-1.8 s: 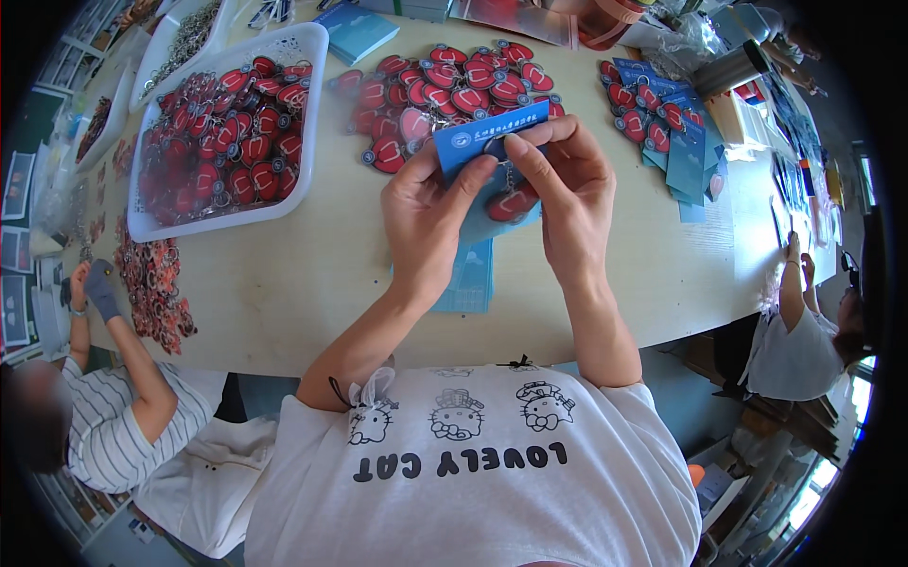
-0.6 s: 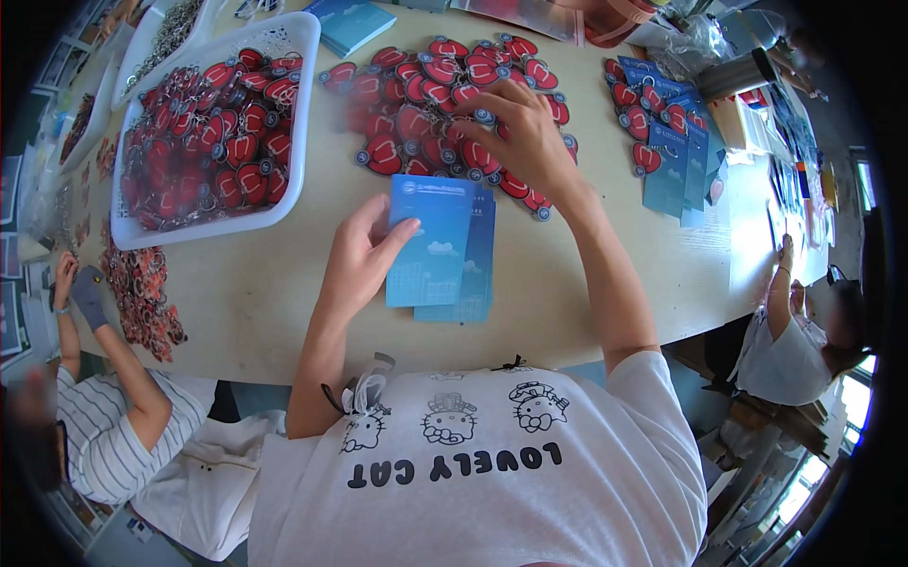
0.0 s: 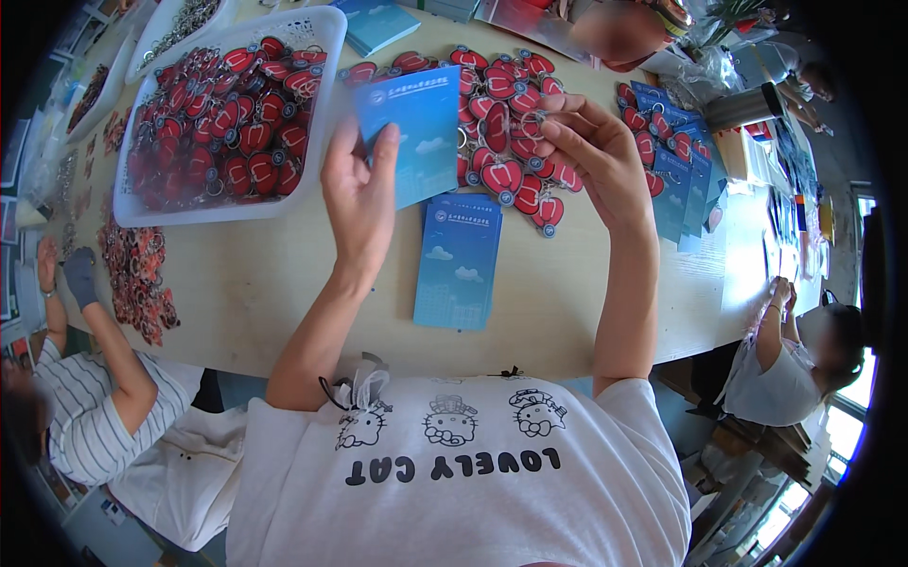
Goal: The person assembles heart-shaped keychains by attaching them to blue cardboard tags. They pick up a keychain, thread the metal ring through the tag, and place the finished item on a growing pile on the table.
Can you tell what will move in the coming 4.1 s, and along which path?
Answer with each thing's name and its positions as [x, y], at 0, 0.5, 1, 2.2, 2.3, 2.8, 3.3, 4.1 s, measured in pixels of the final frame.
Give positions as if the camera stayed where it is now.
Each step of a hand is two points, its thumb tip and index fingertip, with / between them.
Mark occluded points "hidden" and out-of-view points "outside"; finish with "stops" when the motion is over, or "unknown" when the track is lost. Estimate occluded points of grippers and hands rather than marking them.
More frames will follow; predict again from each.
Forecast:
blue cardboard tag: [413, 137] [509, 158] [507, 172] [681, 196] [681, 196] [681, 196] [681, 196] hidden
red heart keychain: [495, 128] [502, 192] [504, 205] hidden hidden hidden hidden hidden
blue cardboard tag: [457, 264] [457, 264] [457, 264] [440, 267] [447, 248] [480, 165] [512, 185] [614, 190]
red heart keychain: hidden hidden hidden [515, 130] [503, 171] [483, 213] [501, 210] [583, 203]
left hand: [393, 129]/[392, 120] [497, 148]/[498, 124] [492, 159]/[491, 127] [432, 216]/[420, 218] [427, 206]/[417, 210] [434, 118]/[436, 113] [486, 153]/[485, 132] [466, 224]/[437, 183]
right hand: [552, 126]/[540, 115] [549, 135]/[551, 119] [527, 142]/[555, 101] [502, 130]/[501, 115] [523, 121]/[525, 110] [539, 141]/[539, 134] [518, 146]/[538, 126] [634, 177]/[653, 139]

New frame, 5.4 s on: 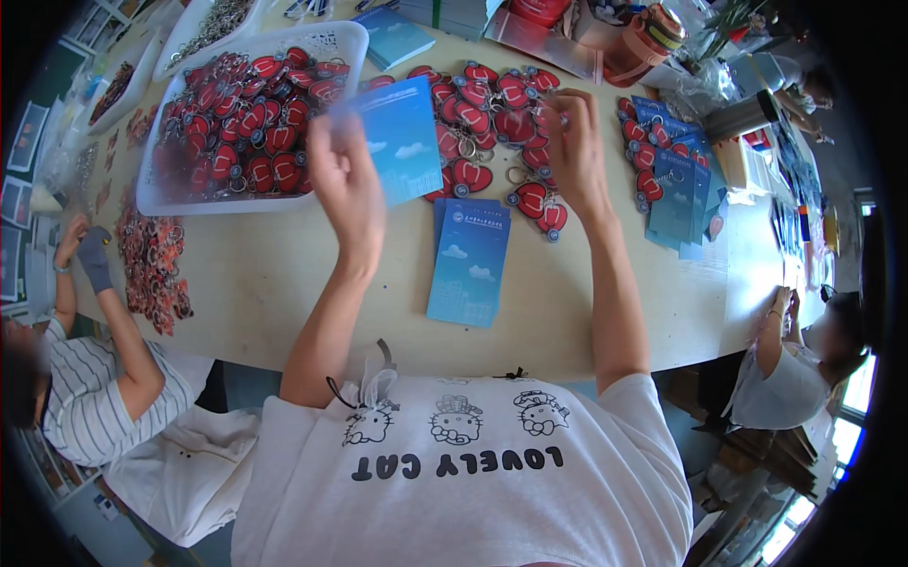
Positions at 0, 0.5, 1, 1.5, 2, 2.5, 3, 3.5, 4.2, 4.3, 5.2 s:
blue cardboard tag: [396, 142] [510, 165] [495, 174] [635, 173] stops
red heart keychain: [546, 125] [499, 205] [493, 218] [602, 168] hidden hidden hidden hidden hidden hidden hidden
blue cardboard tag: [468, 264] [468, 264] [468, 264] [468, 264] [471, 263] [449, 251] [454, 182] [499, 177] [498, 191] [495, 208] [661, 202]
red heart keychain: hidden hidden hidden hidden hidden [484, 134] [513, 179] [504, 213] [496, 240] [494, 253] [637, 187]
blue cardboard tag: hidden hidden hidden hidden hidden hidden [469, 275] [469, 275] [469, 275] [469, 275] [431, 224]
left hand: [354, 117]/[365, 121] [496, 143]/[491, 126] [485, 149]/[483, 125] [469, 221]/[444, 190] [473, 257]/[435, 224] [441, 238]/[429, 219] [447, 176]/[437, 158] [482, 179]/[479, 157] [479, 179]/[479, 151] [492, 188]/[480, 150] [428, 213]/[424, 200]
right hand: [544, 115]/[549, 110] [523, 141]/[533, 131] [518, 150]/[563, 91] [656, 164]/[679, 131] [471, 152]/[486, 138] [497, 135]/[494, 122] [522, 168]/[518, 152] [506, 163]/[517, 153] [512, 170]/[512, 147] [520, 178]/[526, 149] [497, 143]/[501, 135]

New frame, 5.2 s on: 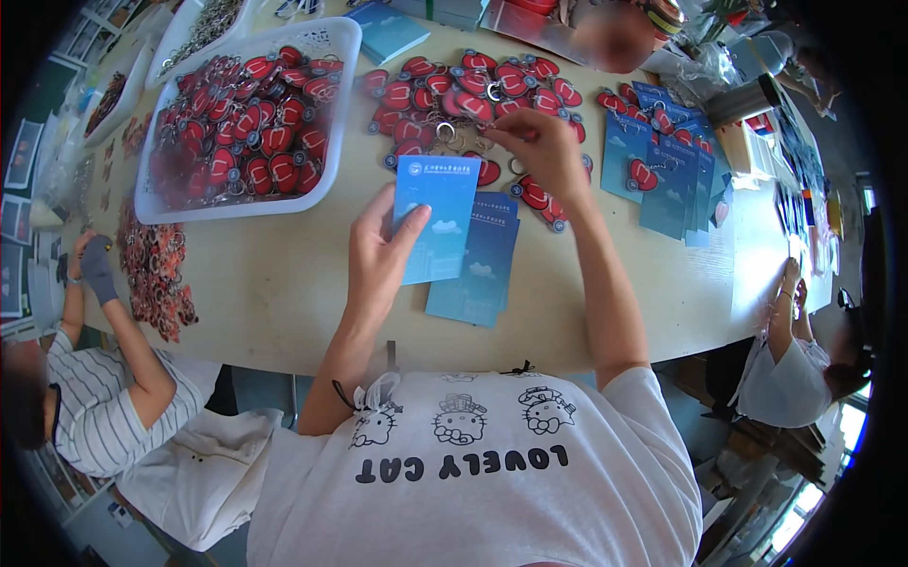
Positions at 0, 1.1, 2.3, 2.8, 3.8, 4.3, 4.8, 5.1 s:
blue cardboard tag: [433, 220] [505, 181] [673, 169] stops
red heart keychain: [482, 170] [502, 227] hidden hidden hidden hidden hidden hidden
blue cardboard tag: [472, 265] [472, 265] [455, 255] [448, 268] [432, 176] [471, 144] [503, 169] [503, 180]
red heart keychain: hidden hidden hidden hidden [506, 165] [505, 192] [506, 206] [495, 222]
left hand: [430, 208]/[425, 195] [487, 172]/[484, 140] [451, 233]/[446, 221] [442, 227]/[440, 225] [393, 155]/[403, 143] [441, 127]/[449, 119] [480, 157]/[480, 132] [479, 159]/[485, 131]
right hand: [497, 134]/[501, 126] [523, 155]/[529, 148] [478, 158]/[477, 145] [525, 146]/[519, 128] [514, 156]/[526, 145] [528, 139]/[526, 136] [525, 129]/[534, 121] [515, 152]/[513, 142]

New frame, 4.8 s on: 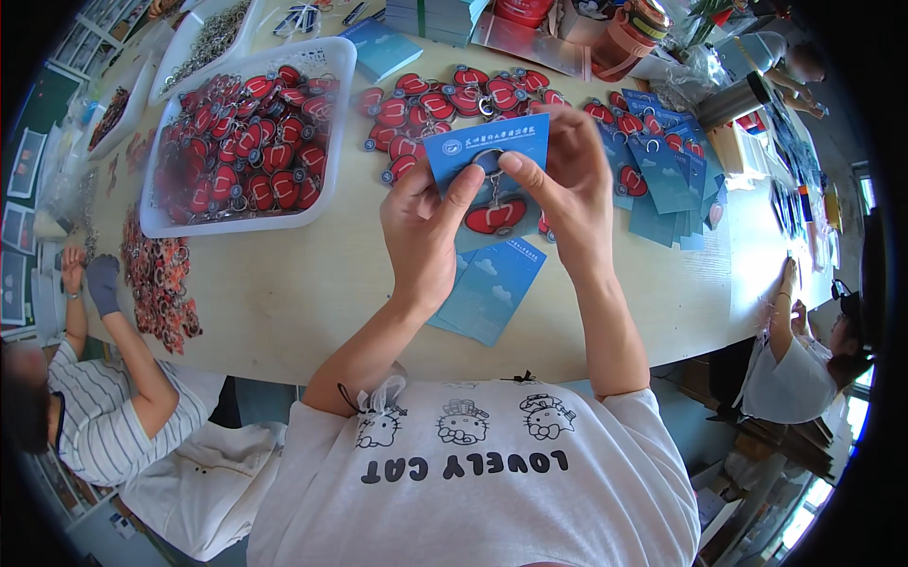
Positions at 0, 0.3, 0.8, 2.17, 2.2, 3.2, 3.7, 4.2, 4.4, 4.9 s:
blue cardboard tag: [490, 181] [489, 192] [492, 199] hidden hidden hidden hidden hidden hidden hidden
red heart keychain: [495, 217] [484, 232] [494, 249] hidden hidden hidden hidden hidden hidden hidden
blue cardboard tag: [494, 288] [494, 288] [494, 288] [393, 198] [390, 199] [421, 207] [431, 208] [434, 215] [438, 216] [444, 225]
red heart keychain: hidden hidden hidden [534, 155] [532, 151] [618, 196] [634, 201] [640, 216] [641, 214] [747, 226]
left hand: [469, 171]/[469, 148] [467, 173]/[472, 146] [485, 186]/[483, 152] [355, 171]/[359, 162] [349, 171]/[354, 165] [367, 175]/[376, 173] [383, 177]/[391, 183] [388, 179]/[394, 190] [389, 182]/[395, 188] [396, 188]/[405, 190]
right hand: [510, 142]/[520, 134] [501, 165]/[499, 155] [507, 180]/[515, 160] [549, 111]/[539, 104] [559, 111]/[547, 103] [652, 128]/[630, 106] [670, 133]/[649, 126] [683, 141]/[659, 139] [679, 150]/[663, 147] [763, 210]/[764, 191]

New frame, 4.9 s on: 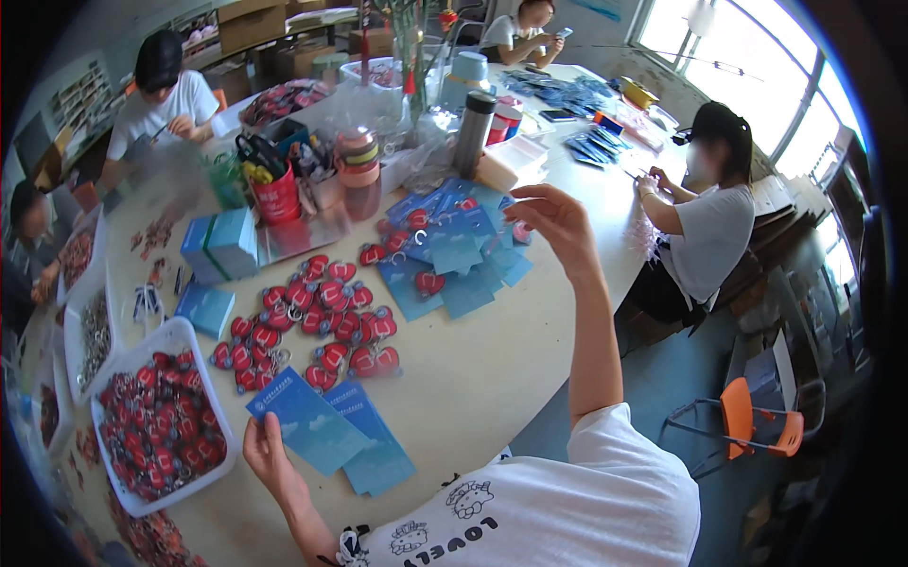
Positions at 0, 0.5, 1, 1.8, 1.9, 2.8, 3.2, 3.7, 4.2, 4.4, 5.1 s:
blue cardboard tag: [309, 421] [319, 423] [452, 431] [460, 409] [454, 411] [455, 407] [440, 415] [296, 461] [272, 429] [257, 384] [304, 365]
red heart keychain: [522, 231] [577, 197] [605, 177] [593, 216] [597, 228] hidden hidden hidden hidden hidden hidden
red heart keychain: hidden hidden hidden hidden hidden hidden hidden hidden [276, 369] [304, 381] [321, 386]
left hand: [269, 413]/[276, 410] [278, 414]/[284, 409] [421, 416]/[419, 413] [433, 393]/[431, 383] [426, 401]/[422, 388] [427, 398]/[431, 391] [398, 414]/[411, 417] [259, 456]/[259, 437] [239, 429]/[238, 413] [236, 389]/[234, 375] [287, 366]/[281, 349]
right hand: [521, 208]/[515, 192] [608, 174]/[601, 161] [624, 159]/[622, 152] [605, 193]/[602, 186] [605, 202]/[602, 196] [576, 154]/[576, 140] [582, 155]/[574, 146] [331, 350]/[320, 341] [294, 339]/[290, 331] [303, 340]/[300, 332] [299, 340]/[301, 313]

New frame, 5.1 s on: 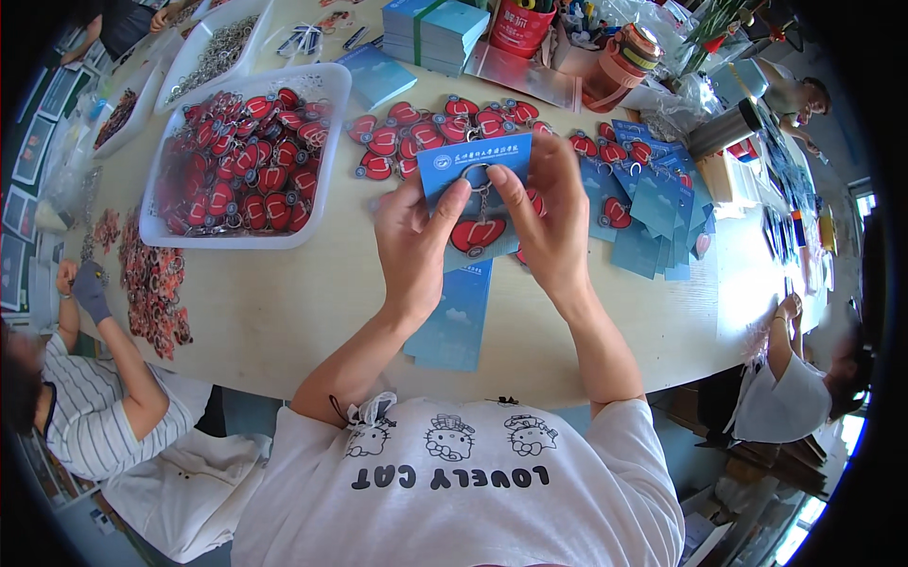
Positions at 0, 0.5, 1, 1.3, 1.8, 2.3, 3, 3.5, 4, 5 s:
blue cardboard tag: [477, 198] [539, 233] [603, 189] hidden hidden hidden hidden hidden hidden hidden
red heart keychain: [478, 234] [506, 266] hidden hidden hidden hidden hidden hidden hidden hidden
blue cardboard tag: [455, 309] [455, 309] [455, 309] [442, 298] [427, 304] [448, 221] [476, 247] [565, 256] [609, 187] [609, 187]
red heart keychain: hidden hidden hidden hidden [452, 167] [509, 270] [470, 271] [530, 278] hidden hidden
blue cardboard tag: hidden hidden hidden hidden hidden [451, 317] [451, 317] [451, 317] [440, 302] [472, 239]
left hand: [461, 186]/[462, 164] [473, 246]/[450, 205] [453, 284]/[419, 245] [436, 274]/[406, 248] [408, 263]/[397, 246] [413, 195]/[416, 191] [461, 217]/[467, 204] [466, 255]/[453, 211] [440, 277]/[417, 265] [455, 212]/[458, 195]
right hand: [492, 169]/[514, 145] [558, 205]/[563, 187] [571, 164]/[580, 140] [433, 189]/[442, 175] [473, 150]/[478, 142] [506, 229]/[505, 218] [486, 211]/[491, 202] [584, 231]/[594, 205] [494, 194]/[500, 174] [487, 196]/[510, 180]

